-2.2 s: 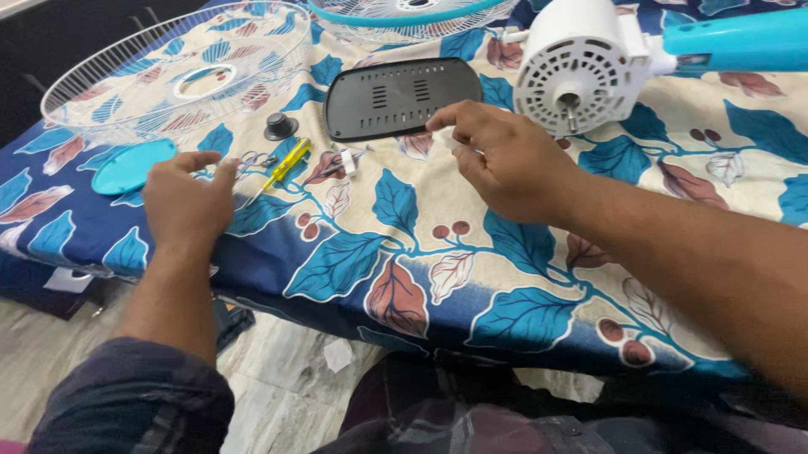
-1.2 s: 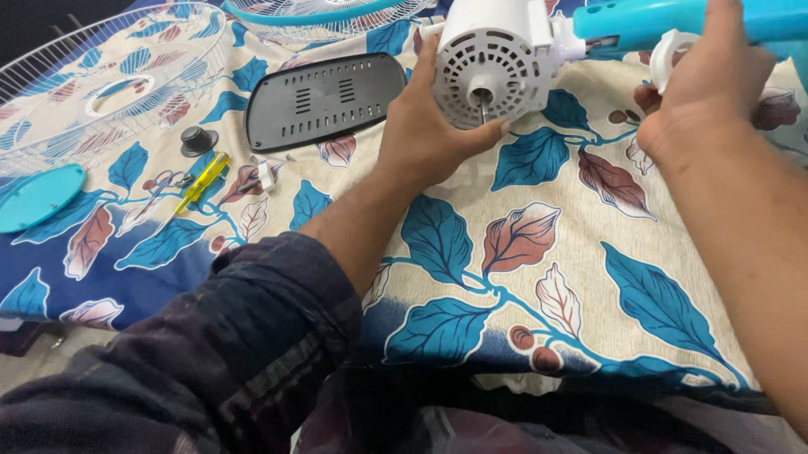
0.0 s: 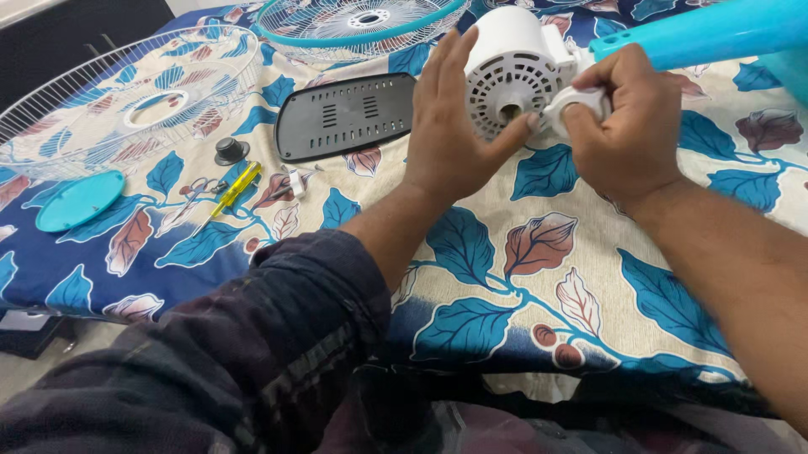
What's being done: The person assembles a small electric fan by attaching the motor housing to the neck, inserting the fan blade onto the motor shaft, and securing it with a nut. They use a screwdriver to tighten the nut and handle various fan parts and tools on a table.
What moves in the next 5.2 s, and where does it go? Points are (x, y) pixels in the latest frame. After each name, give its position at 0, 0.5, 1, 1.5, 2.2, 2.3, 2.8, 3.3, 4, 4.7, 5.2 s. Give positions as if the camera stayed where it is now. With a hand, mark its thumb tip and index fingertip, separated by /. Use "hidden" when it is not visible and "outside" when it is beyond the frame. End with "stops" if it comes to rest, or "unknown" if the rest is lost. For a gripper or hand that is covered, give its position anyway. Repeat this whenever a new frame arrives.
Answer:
white plastic ring nut: (572, 110) (447, 141) (255, 190) (252, 197) stops
left hand: (533, 120)/(472, 36) (426, 136)/(425, 126) (247, 201)/(239, 183) (192, 174)/(191, 158) (207, 179)/(198, 176) (209, 179)/(199, 176) (212, 191)/(198, 193) (210, 183)/(201, 184) (493, 198)/(479, 189) (475, 167)/(483, 165) (301, 147)/(304, 139)
right hand: (585, 105)/(595, 95) (437, 178)/(445, 120) (296, 180)/(298, 149) (261, 146)/(250, 142) (246, 147)/(244, 141) (243, 142)/(246, 134) (283, 152)/(290, 144) (423, 199)/(427, 188) (517, 206)/(514, 195) (524, 201)/(523, 193) (478, 230)/(485, 214)

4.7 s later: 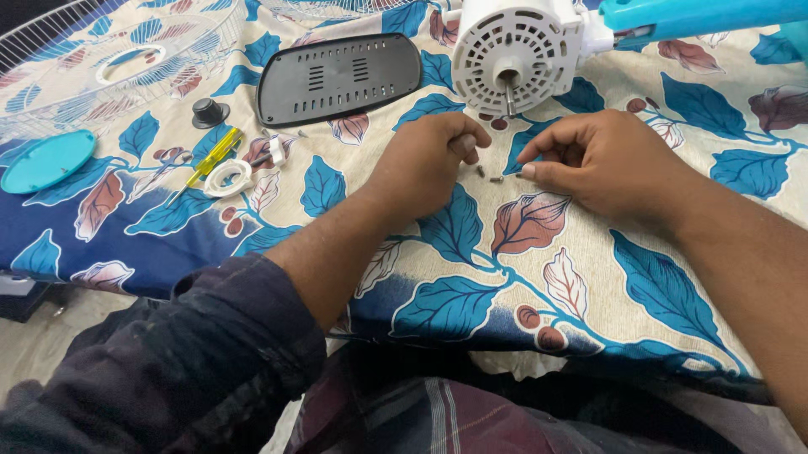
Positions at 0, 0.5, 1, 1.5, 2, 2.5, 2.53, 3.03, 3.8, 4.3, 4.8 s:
yellow screwdriver: (212, 158) (212, 158) (212, 158) (192, 177) (180, 170) (166, 161) (163, 159) (276, 126) (583, 129) (594, 147) (709, 191)
small metal screw: (519, 175) hidden hidden hidden hidden hidden hidden hidden hidden hidden (544, 186)
left hand: (475, 141)/(485, 139) (288, 116)/(292, 106) (181, 157)/(176, 151) (161, 138)/(157, 142) (151, 140)/(143, 131) (151, 139)/(147, 134) (151, 139)/(147, 134) (169, 140)/(156, 134) (537, 161)/(531, 135) (547, 181)/(549, 152) unknown
right hand: (527, 179)/(526, 170) (476, 210)/(485, 192) (263, 228)/(267, 201) (203, 194)/(175, 166) (206, 195)/(186, 171) (187, 178)/(158, 157) (178, 169)/(152, 153) (301, 145)/(281, 128) (589, 144)/(570, 122) (594, 159)/(561, 132) (611, 166)/(589, 131)

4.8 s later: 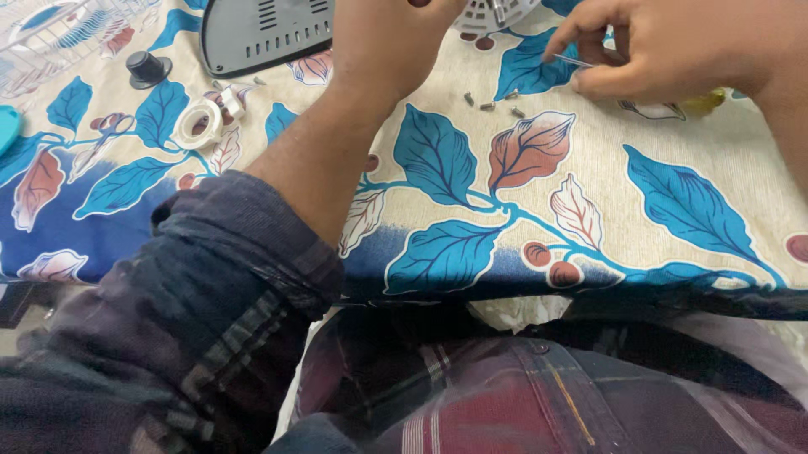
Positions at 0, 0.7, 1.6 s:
white and turquoise fan body with motor: (492, 13) outside outside
yellow screwdriver: (694, 101) hidden (647, 74)
right hand: (588, 86)/(562, 50) (512, 98)/(504, 83) outside

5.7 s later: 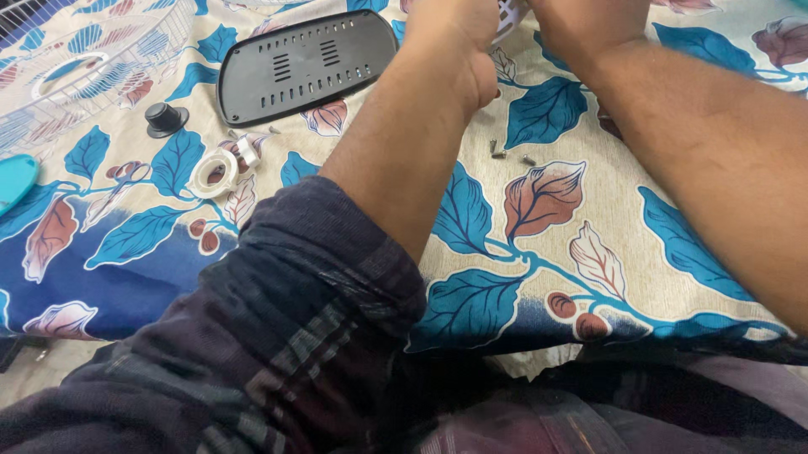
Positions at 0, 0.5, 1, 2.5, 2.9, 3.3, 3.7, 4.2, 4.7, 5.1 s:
white and turquoise fan body with motor: (508, 15) (516, 9) outside (499, 8) outside outside outside outside outside outside
left hand: outside outside outside outside outside outside outside outside outside outside/(496, 12)

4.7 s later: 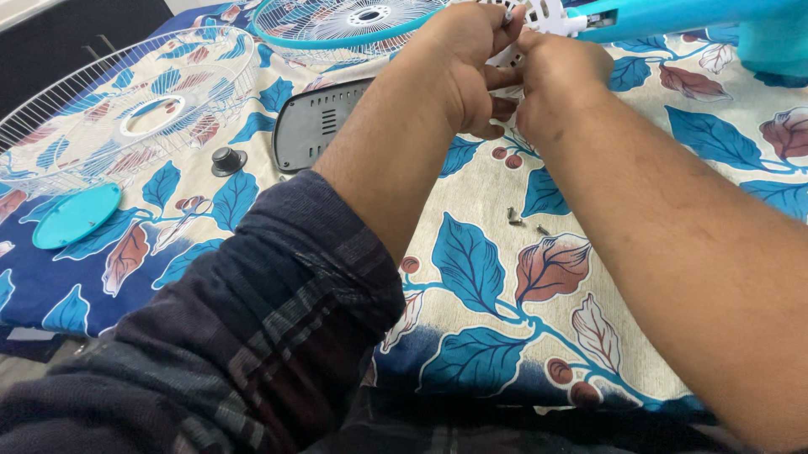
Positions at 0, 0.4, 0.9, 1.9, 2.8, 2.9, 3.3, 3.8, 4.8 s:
white and turquoise fan body with motor: (533, 20) (500, 38) (498, 57) (490, 61) (491, 69) stops
yellow screwdriver: (728, 234) (728, 234) (728, 234) (728, 234) (525, 133) (530, 135) (540, 136) (532, 144) (534, 155)
left hand: (498, 5)/(539, 25) (505, 65)/(519, 80) (497, 88)/(515, 109) (484, 94)/(501, 105) (487, 97)/(500, 110) (489, 98)/(503, 110) (491, 99)/(505, 113) stops
right hand: (522, 29)/(524, 31) (518, 66)/(563, 60) (518, 81)/(565, 66) (637, 165)/(629, 136) (535, 135)/(541, 138) (539, 139)/(552, 141) (543, 139)/(557, 140) (543, 138)/(538, 151) (526, 103)/(520, 116)

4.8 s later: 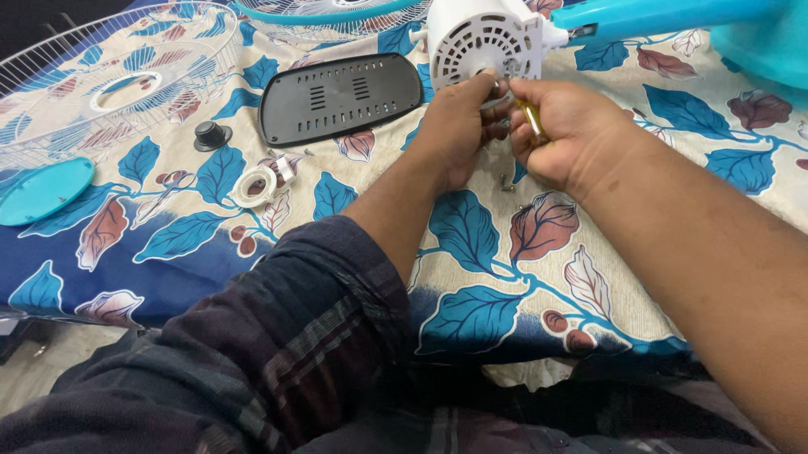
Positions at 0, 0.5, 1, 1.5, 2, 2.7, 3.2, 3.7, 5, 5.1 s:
white and turquoise fan body with motor: (485, 42) (485, 41) (484, 42) (485, 41) (488, 42) (492, 60) stops
yellow screwdriver: (532, 120) (534, 121) (535, 116) (535, 117) (532, 118) (532, 122) (543, 127) (557, 140) (547, 113) (545, 116)
left hand: (491, 74)/(504, 88) (491, 71)/(505, 86) (487, 72)/(502, 88) (489, 73)/(504, 89) (488, 79)/(501, 109) (316, 124)/(291, 137) (352, 182)/(329, 194) (404, 165)/(382, 178) (497, 155)/(498, 143) (490, 172)/(506, 153)
right hand: (518, 79)/(512, 91) (527, 90)/(519, 101) (532, 87)/(519, 98) (534, 89)/(519, 105) (530, 90)/(512, 109) (530, 94)/(509, 108) (536, 85)/(529, 93) (533, 73)/(521, 78) (540, 82)/(522, 99) (539, 82)/(519, 96)

